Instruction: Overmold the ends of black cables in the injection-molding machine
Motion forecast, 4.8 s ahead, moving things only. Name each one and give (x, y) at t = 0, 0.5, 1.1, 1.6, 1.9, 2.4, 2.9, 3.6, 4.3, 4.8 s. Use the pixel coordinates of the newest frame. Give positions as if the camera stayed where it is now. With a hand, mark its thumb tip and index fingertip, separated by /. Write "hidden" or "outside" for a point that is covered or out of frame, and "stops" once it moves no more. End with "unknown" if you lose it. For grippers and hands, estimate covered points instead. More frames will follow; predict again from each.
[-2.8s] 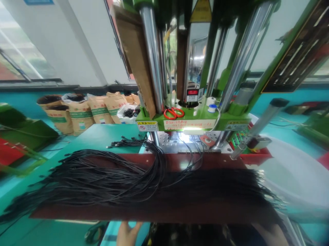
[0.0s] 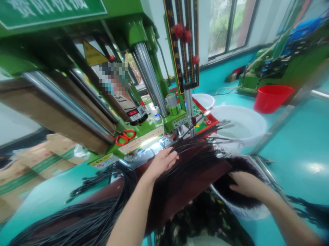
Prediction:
bunch of black cables with silver plugs: (182, 149) (182, 150) (193, 169) (181, 183) (195, 186) (194, 180) (201, 188) (181, 178) (178, 181) (192, 190)
left hand: (177, 151)/(177, 158) (180, 153)/(180, 157) (188, 184)/(187, 200) (185, 190)/(187, 190) (197, 178)/(202, 186) (198, 169)/(196, 170) (205, 171)/(206, 178) (179, 159)/(182, 162) (178, 163)/(177, 169) (199, 167)/(196, 173)
right hand: (229, 183)/(224, 178) (198, 189)/(191, 186) (188, 150)/(178, 138) (172, 184)/(166, 174) (174, 159)/(169, 166) (178, 156)/(175, 155) (176, 162)/(173, 165) (170, 144)/(168, 144) unknown

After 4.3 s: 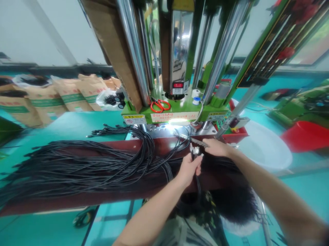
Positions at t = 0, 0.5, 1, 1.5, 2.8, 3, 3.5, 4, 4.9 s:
bunch of black cables with silver plugs: (197, 171) (206, 185) (205, 187) (204, 188) (204, 186) (202, 187) (200, 184) (200, 186) (198, 188)
metal cable fixture bar: hidden (215, 148) (213, 151) (216, 151) (209, 154) (205, 156) (211, 156) (210, 158) (208, 159)
left hand: (203, 155)/(198, 160) (222, 169)/(215, 172) (219, 169)/(213, 171) (220, 164)/(212, 167) (216, 165)/(211, 173) (213, 166)/(209, 174) (202, 153)/(200, 160) (209, 160)/(205, 167) (201, 156)/(199, 168)

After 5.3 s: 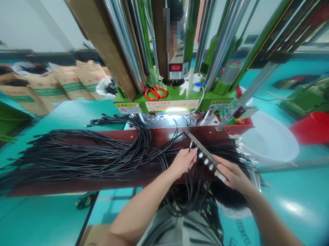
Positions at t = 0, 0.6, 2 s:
bunch of black cables with silver plugs: (192, 180) (192, 180) (195, 196)
metal cable fixture bar: (205, 152) (206, 154) (219, 169)
left hand: (196, 148)/(195, 159) (194, 145)/(188, 159) (200, 193)/(189, 197)
right hand: (216, 164)/(208, 155) (219, 164)/(211, 155) (235, 191)/(222, 175)

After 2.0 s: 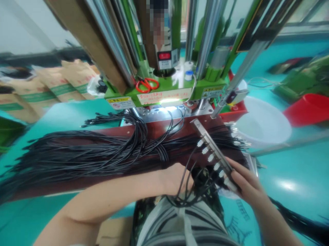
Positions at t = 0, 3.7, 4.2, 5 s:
bunch of black cables with silver plugs: (194, 179) (183, 139) stops
bunch of black cables with molded ends: (175, 125) (175, 116) (177, 116) (180, 116)
metal cable fixture bar: (215, 152) (180, 123) stops
left hand: (199, 176)/(188, 180) (176, 105)/(176, 106) unknown

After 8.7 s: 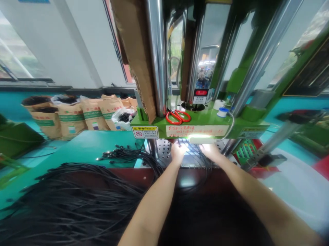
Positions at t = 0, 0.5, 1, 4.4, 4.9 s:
bunch of black cables with silver plugs: (199, 159) (199, 158) (195, 159) (194, 159) (202, 166)

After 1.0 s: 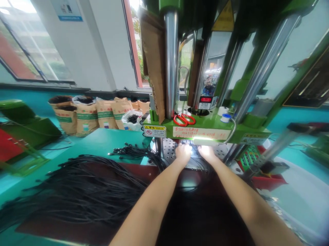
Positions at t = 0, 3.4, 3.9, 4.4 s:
bunch of black cables with silver plugs: (198, 161) (196, 160) (204, 169) (204, 169)
right hand: (200, 145)/(199, 144) (207, 156)/(198, 160) unknown

